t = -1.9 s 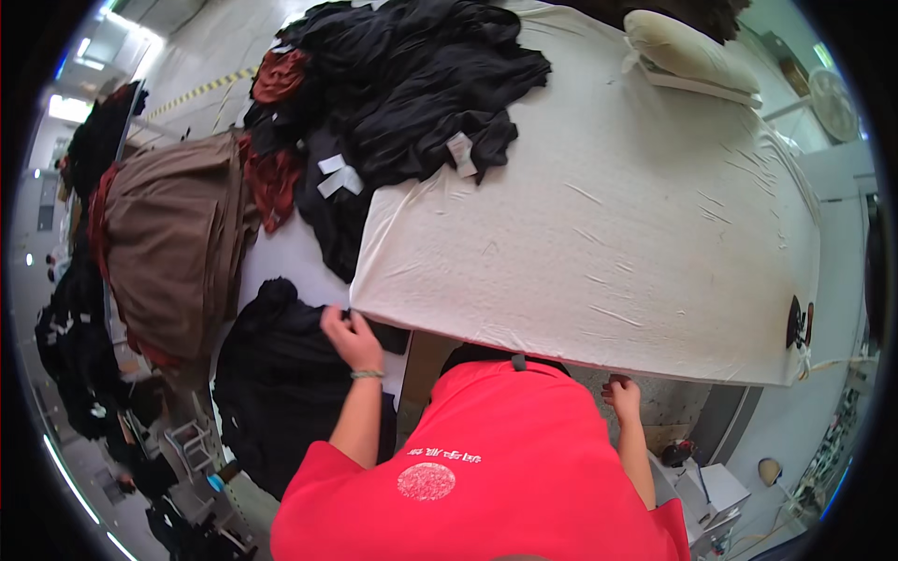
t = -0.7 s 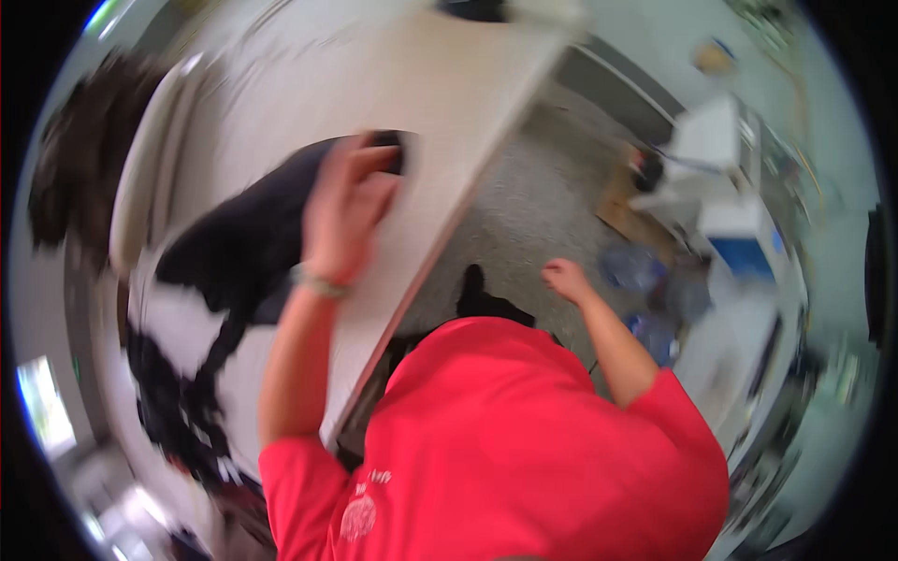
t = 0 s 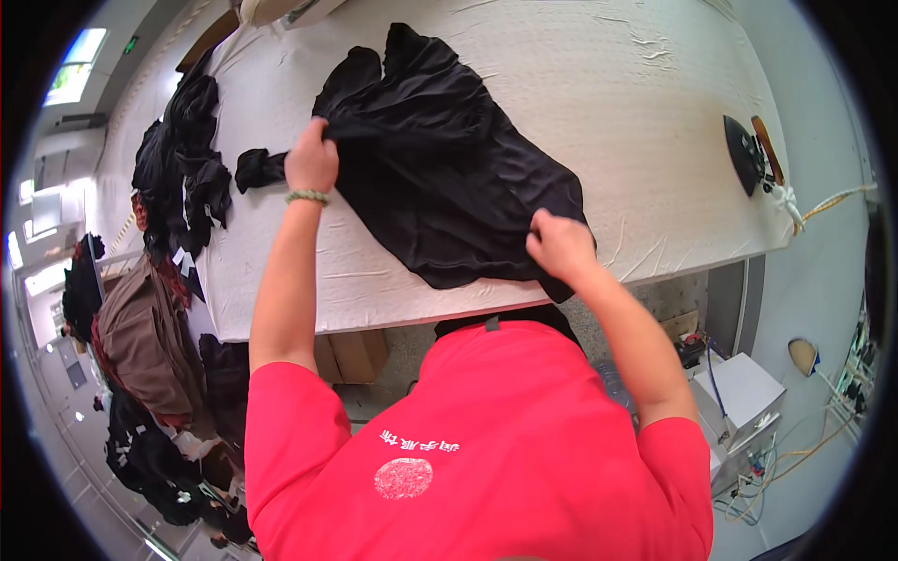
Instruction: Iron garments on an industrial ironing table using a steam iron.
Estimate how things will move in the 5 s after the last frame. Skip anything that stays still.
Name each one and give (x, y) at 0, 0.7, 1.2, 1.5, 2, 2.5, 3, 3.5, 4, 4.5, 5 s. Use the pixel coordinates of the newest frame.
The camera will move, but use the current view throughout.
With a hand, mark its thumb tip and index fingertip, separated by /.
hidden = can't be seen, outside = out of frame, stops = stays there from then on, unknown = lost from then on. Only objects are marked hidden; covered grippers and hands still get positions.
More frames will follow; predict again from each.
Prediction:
black long-sleeved blouse: (442, 175) (467, 177) (447, 205) (516, 160) outside (392, 101) (414, 116) (452, 134) (476, 144) (424, 197) (459, 194)
left hand: (329, 135)/(323, 121) (488, 250)/(476, 239) (343, 248)/(340, 241) (209, 256)/(208, 269) (70, 136)/(66, 135) (343, 217)/(350, 218) (323, 146)/(335, 165) (442, 151)/(434, 141) (459, 134)/(453, 127) (437, 264)/(423, 268) (418, 131)/(430, 132)
right hand: (534, 228)/(541, 222) (519, 135)/(510, 134) (668, 95)/(660, 83) unknown

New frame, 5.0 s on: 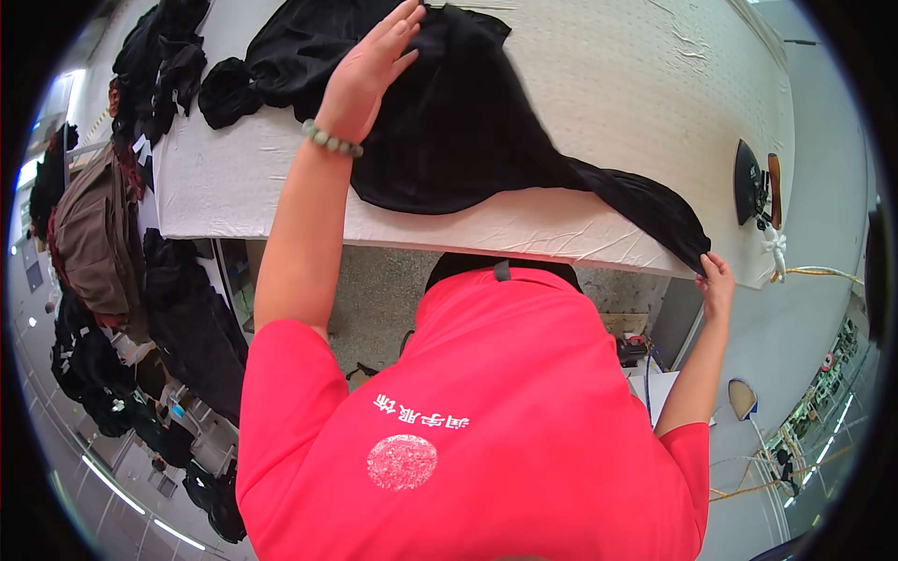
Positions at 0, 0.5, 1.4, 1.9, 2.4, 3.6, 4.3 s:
black long-sleeved blouse: (435, 119) (445, 110) (667, 191) (594, 94) (411, 36) outside (438, 94)
left hand: (405, 34)/(419, 41) (428, 100)/(398, 97) unknown
right hand: (702, 257)/(704, 255) (701, 249)/(701, 257) (784, 358)/(789, 338) (799, 271)/(796, 247) (725, 171)/(727, 149) (739, 160)/(732, 143) (718, 198)/(708, 187)

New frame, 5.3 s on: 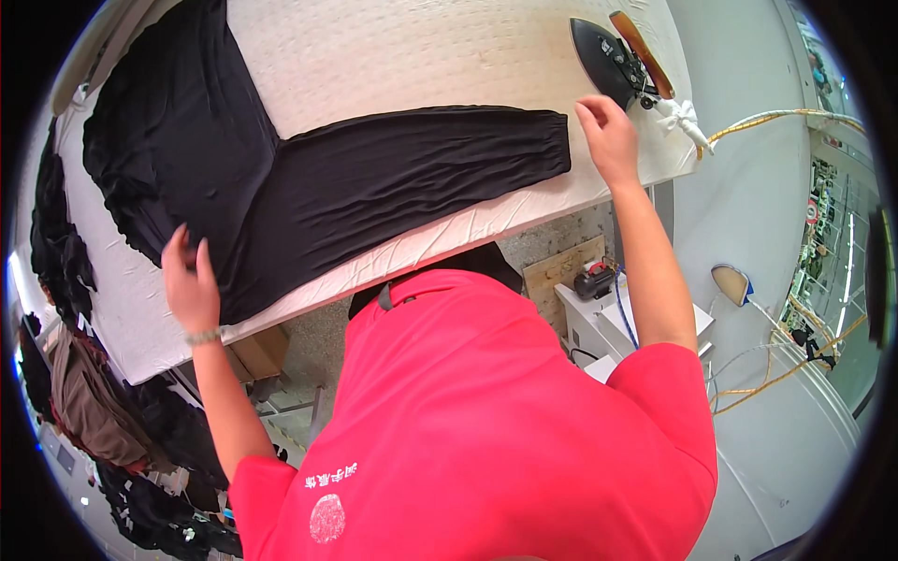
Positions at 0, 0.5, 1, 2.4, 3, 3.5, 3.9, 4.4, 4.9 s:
black long-sleeved blouse: (239, 175) (286, 188) (268, 203) (277, 186) (289, 189) (290, 194) (300, 195) (301, 200) (324, 202)
steam iron with wooden handle: (617, 60) (617, 60) (617, 60) (617, 60) (617, 60) (617, 60) (607, 61) (496, 50) (526, 69)
left hand: (202, 244)/(186, 228) (294, 140)/(287, 135) (283, 148)/(274, 143) (450, 141)/(451, 114) (518, 129)/(518, 100) (520, 125)/(518, 97) (544, 130)/(544, 103) (551, 128)/(552, 99) (299, 125)/(292, 120)
right hand: (579, 107)/(582, 101) (554, 129)/(559, 121) (555, 115)/(559, 112) (569, 94)/(573, 94) (546, 99)/(548, 93) (541, 95)/(539, 93) (623, 46)/(625, 31) (515, 32)/(488, 3) (556, 60)/(523, 40)

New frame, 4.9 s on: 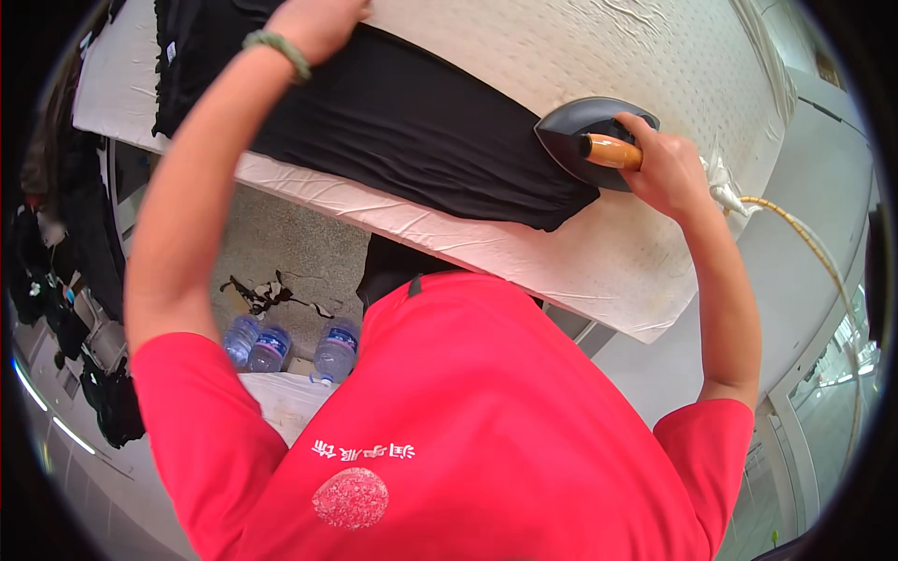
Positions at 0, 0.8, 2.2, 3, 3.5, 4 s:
black long-sleeved blouse: (330, 95) (295, 81) hidden (327, 45) (321, 52) (298, 56)
steam iron with wooden handle: (595, 143) (403, 32) (603, 39) (603, 39) (603, 39) (518, 38)
left hand: (364, 13)/(363, 4) outside unknown
right hand: (627, 160)/(618, 118) (418, 21)/(445, 5) (830, 153)/(827, 143) (632, 202)/(637, 214) (634, 69)/(676, 59) (515, 25)/(552, 45)

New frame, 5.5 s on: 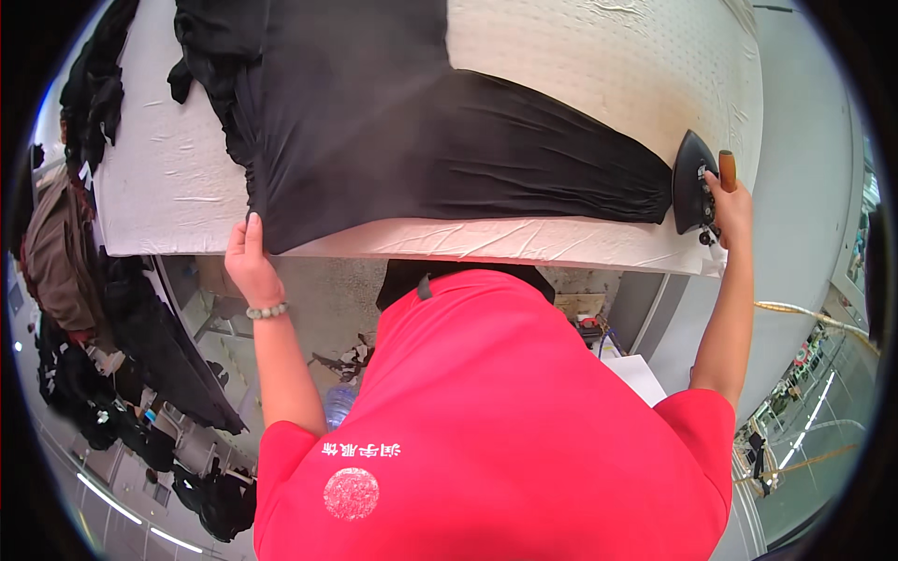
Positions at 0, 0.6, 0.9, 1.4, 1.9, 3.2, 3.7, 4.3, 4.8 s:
black long-sleeved blouse: (372, 119) (366, 129) (330, 196) (371, 109) (383, 109) (508, 136) (572, 259) hidden (278, 7)
steam iron with wooden handle: (702, 185) (702, 162) (702, 162) (702, 162) (697, 158) (695, 135) (718, 139) stops
left hand: (249, 217)/(259, 222) (207, 267)/(218, 260) (200, 338)/(207, 324) (308, 29)/(299, 36) (283, 25)/(282, 33) (479, 31)/(484, 14) (488, 544)/(446, 537) unknown
right hand: (707, 169)/(711, 185) (646, 215)/(646, 193) (658, 205)/(659, 197) (676, 196)/(683, 191) (702, 149)/(713, 160) (703, 115)/(719, 108) (618, 40)/(625, 41) (774, 41)/(764, 35) (619, 193)/(625, 184)

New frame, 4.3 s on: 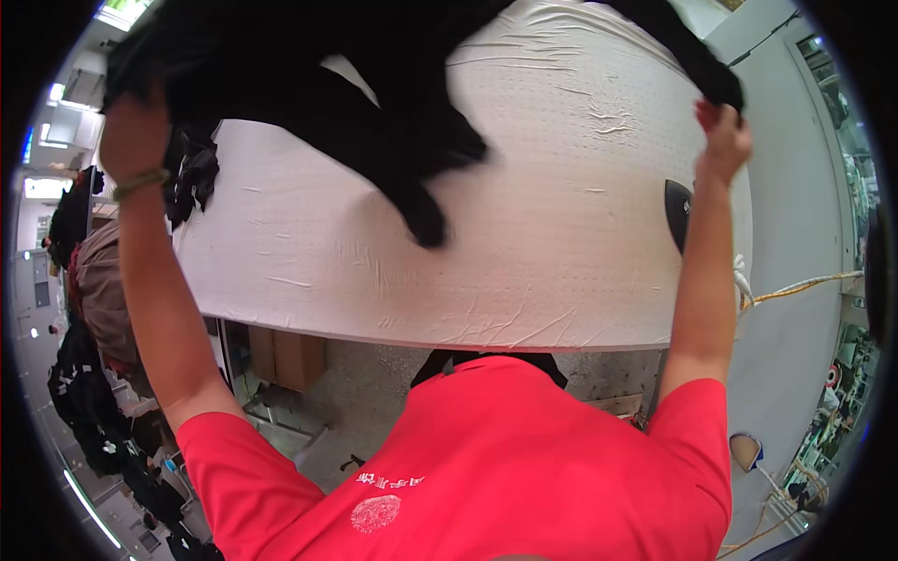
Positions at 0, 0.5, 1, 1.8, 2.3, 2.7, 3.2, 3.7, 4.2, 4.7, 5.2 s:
black long-sleeved blouse: (372, 56) (367, 141) (375, 151) (368, 83) (468, 158) (353, 82) (401, 219) (413, 225) (396, 222) (453, 247) (440, 239)
left hand: (158, 95)/(147, 84) (266, 221)/(288, 202) (302, 183)/(308, 173) unknown
right hand: (717, 104)/(710, 103) (630, 282)/(635, 273) (630, 227)/(633, 227) (737, 246)/(724, 234) (749, 296)/(740, 279) (717, 175)/(716, 162) (633, 269)/(638, 252) (651, 287)/(654, 271) (657, 271)/(656, 267) (643, 279)/(648, 276) (650, 257)/(654, 255)

